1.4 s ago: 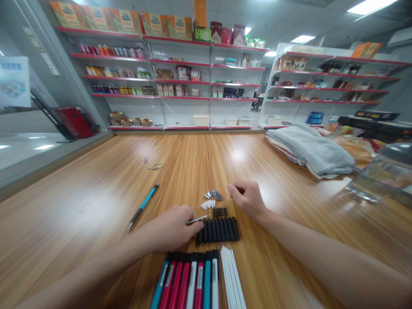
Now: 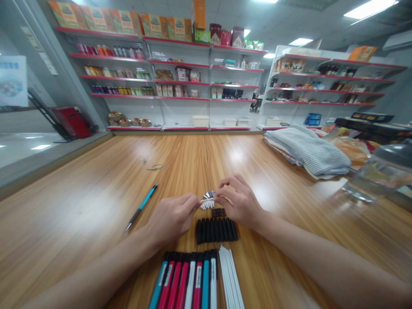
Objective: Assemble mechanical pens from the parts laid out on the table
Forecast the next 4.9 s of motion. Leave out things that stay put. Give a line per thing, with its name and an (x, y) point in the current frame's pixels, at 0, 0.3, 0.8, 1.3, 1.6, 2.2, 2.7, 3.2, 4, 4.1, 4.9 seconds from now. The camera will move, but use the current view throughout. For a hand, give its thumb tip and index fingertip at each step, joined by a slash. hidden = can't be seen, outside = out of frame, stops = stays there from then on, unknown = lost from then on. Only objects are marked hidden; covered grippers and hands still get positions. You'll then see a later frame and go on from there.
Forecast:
white pen refill: (207, 200) (215, 190) (263, 242) (253, 282) (247, 283) (242, 280) (239, 279) stops
left hand: (198, 205)/(194, 211) (197, 205)/(199, 201) (195, 204)/(196, 205) (195, 204)/(195, 208) stops
right hand: (218, 198)/(218, 198) (224, 193)/(228, 198) (263, 239)/(277, 248) (262, 275)/(278, 296) (259, 280)/(273, 297) outside/(275, 301) outside/(272, 302) (258, 306)/(269, 303) (260, 293)/(269, 308) (260, 289)/(270, 308) (258, 278)/(271, 299)

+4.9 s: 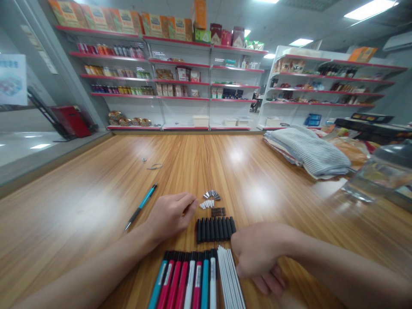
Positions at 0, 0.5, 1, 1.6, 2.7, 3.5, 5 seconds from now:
teal pen barrel: hidden hidden (181, 198) (209, 203) (219, 195) (219, 210) (231, 193)
left hand: (195, 205)/(194, 208) (181, 189)/(187, 193) (179, 179)/(183, 179) (198, 197)/(203, 196) (203, 201)/(204, 201) (206, 209)/(207, 207) (197, 208)/(201, 203)
right hand: (257, 277)/(271, 299) (252, 269)/(273, 274) (236, 178)/(240, 190) (218, 207)/(207, 199) (230, 182)/(228, 188) (211, 213)/(207, 209) (221, 190)/(220, 194)

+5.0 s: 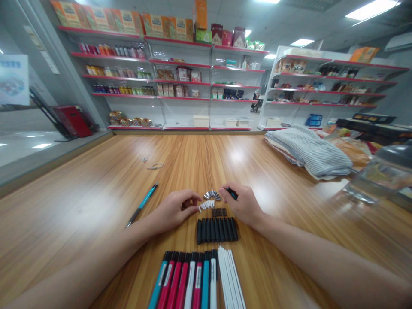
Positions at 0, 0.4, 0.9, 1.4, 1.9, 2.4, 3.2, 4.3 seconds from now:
teal pen barrel: (232, 193) (232, 194) (232, 194) (232, 193) (237, 188) (230, 197) (215, 214) (217, 209)
left hand: (198, 208)/(201, 203) (200, 209)/(201, 206) (199, 208)/(204, 202) (199, 208)/(206, 200) (202, 211)/(210, 204) (204, 224)/(218, 212) (208, 224)/(216, 213) (208, 216)/(213, 214)
right hand: (222, 190)/(220, 194) (222, 190)/(221, 194) (222, 190)/(221, 195) (222, 190)/(220, 194) (229, 185)/(225, 188) (223, 211)/(211, 205) (219, 222)/(209, 211) (214, 218)/(211, 199)

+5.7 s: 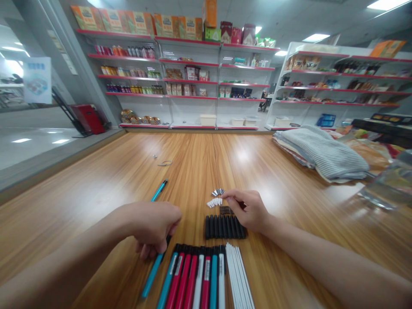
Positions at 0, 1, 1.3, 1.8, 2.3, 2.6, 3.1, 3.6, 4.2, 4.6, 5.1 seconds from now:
teal pen barrel: (155, 268) (158, 275) (158, 275) (161, 276) stops
teal and black pen: (158, 193) (156, 195) (158, 193) (158, 193) (176, 187) (218, 197) (215, 192) (215, 197) (217, 187) (175, 169) (216, 204)
left hand: (159, 249)/(173, 236) (152, 223)/(139, 221) (154, 260)/(143, 262) (154, 269)/(141, 264) (174, 195)/(167, 198) (208, 202)/(215, 197) (200, 193)/(202, 191) (202, 197)/(194, 209) (203, 183)/(204, 193) (181, 173)/(184, 164) (212, 212)/(223, 203)
right hand: (230, 200)/(222, 199) (229, 201)/(223, 200) (230, 201)/(223, 200) (230, 202)/(223, 200) (230, 195)/(225, 186) (225, 202)/(219, 197) (229, 192)/(229, 198) (228, 196)/(226, 199) (230, 195)/(226, 189) (227, 194)/(227, 184) (221, 210)/(223, 213)

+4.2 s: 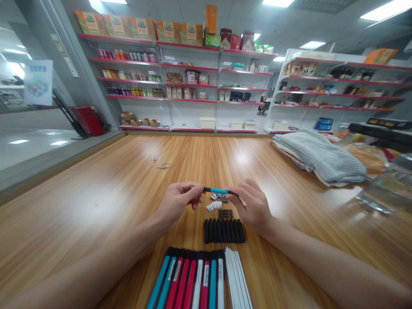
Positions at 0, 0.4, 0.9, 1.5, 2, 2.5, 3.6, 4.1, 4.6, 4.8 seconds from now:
teal and black pen: (216, 191) (175, 172) (215, 207) (216, 204) (215, 207) (214, 206) (214, 205) (218, 209) (218, 212) (216, 213)
left hand: (202, 187)/(203, 197) (181, 176)/(184, 167) (212, 215)/(222, 207) (214, 211)/(214, 206) (214, 209)/(212, 212) (211, 208)/(213, 204) (214, 209)/(216, 202) (213, 213)/(217, 209) (213, 215)/(216, 212) (214, 216)/(214, 214)
right hand: (230, 198)/(226, 193) (227, 197)/(227, 187) (220, 213)/(222, 217) (225, 205)/(232, 216) (225, 207)/(235, 217) (225, 208)/(234, 217) (227, 206)/(234, 216) (225, 208)/(231, 217) (224, 211)/(226, 218) (223, 213)/(226, 219)

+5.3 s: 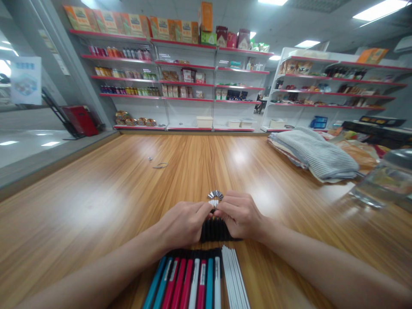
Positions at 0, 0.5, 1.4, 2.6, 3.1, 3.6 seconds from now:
teal and black pen: (211, 213) (210, 206) (191, 235) stops
black pen grip: hidden (212, 206) (196, 228) (200, 230) stops
left hand: (207, 216)/(206, 220) (203, 209)/(207, 209) (198, 226)/(195, 234) (196, 225)/(196, 231) stops
right hand: (218, 212)/(220, 217) (223, 204)/(219, 207) (227, 191)/(223, 190) (229, 198)/(227, 197) (232, 204)/(229, 204) (232, 203)/(234, 204)

